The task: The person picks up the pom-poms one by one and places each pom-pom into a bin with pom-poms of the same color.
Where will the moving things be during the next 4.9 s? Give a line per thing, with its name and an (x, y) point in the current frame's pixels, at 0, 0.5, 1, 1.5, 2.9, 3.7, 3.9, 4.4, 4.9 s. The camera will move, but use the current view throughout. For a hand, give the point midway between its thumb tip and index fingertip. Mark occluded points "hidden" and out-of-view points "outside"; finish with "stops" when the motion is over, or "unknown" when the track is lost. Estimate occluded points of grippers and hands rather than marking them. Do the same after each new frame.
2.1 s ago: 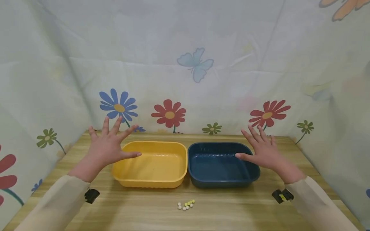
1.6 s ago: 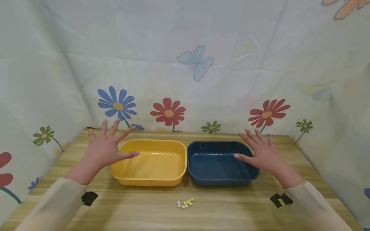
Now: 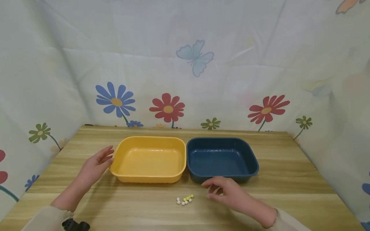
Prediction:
yellow pom-pom: (192, 196) (192, 196) (192, 196) (193, 196) (198, 184) (207, 156) (207, 152) (202, 152) (199, 156)
right hand: (200, 189) (192, 193) (189, 194) (189, 194) (194, 184) (203, 157) (203, 153) (199, 152) (196, 156)

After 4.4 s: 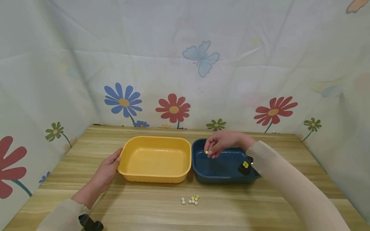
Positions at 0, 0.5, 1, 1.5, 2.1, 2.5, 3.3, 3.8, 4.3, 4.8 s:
yellow pom-pom: (206, 152) (204, 156) (202, 163) stops
right hand: (203, 153) (201, 156) (199, 162) (199, 162) (198, 160) (198, 145) (202, 177) (198, 191) (195, 196) (194, 195)

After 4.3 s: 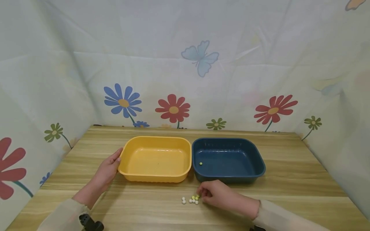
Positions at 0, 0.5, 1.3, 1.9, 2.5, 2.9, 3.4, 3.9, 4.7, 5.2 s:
yellow pom-pom: (197, 198) (197, 198) (197, 193) (204, 172) (213, 149) (215, 144) (212, 152) (211, 158) (209, 162) (209, 164)
right hand: (196, 195) (195, 195) (193, 193) (201, 173) (210, 151) (212, 145) (208, 152) (207, 157) (206, 162) (206, 163)

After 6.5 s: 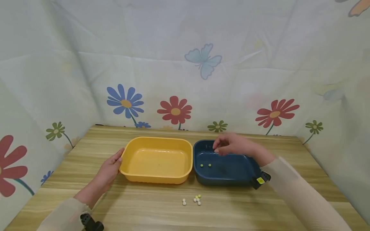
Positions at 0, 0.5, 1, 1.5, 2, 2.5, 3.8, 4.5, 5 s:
white pom-pom: (199, 203) (199, 203) (199, 203) (199, 203) (201, 203) (201, 203) (171, 155) (152, 150) (147, 157)
right hand: (210, 150) (206, 169) (199, 195) (197, 203) (197, 202) (197, 202) (169, 157) (150, 150) (145, 157)

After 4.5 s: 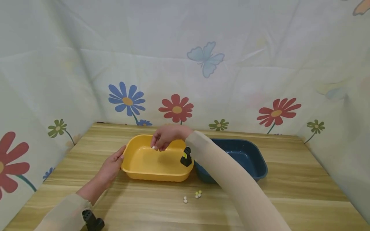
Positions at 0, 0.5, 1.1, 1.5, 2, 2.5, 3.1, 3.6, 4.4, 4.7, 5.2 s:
white pom-pom: (153, 148) (148, 155) (145, 157) stops
right hand: (152, 148) (146, 155) (144, 156) (144, 152) (150, 141) (167, 152) (188, 182) (195, 195) (197, 196) stops

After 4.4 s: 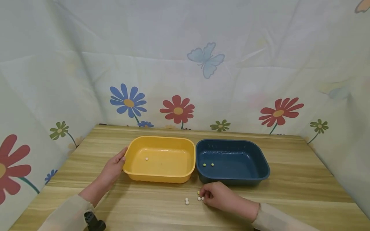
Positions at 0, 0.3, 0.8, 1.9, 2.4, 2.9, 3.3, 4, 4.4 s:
white pom-pom: (203, 198) (204, 200) (205, 200) (195, 176) (181, 151) (169, 143) (163, 141) (154, 148) (155, 154)
right hand: (198, 197) (199, 198) (200, 199) (191, 175) (178, 152) (166, 144) (160, 142) (152, 148) (152, 155)

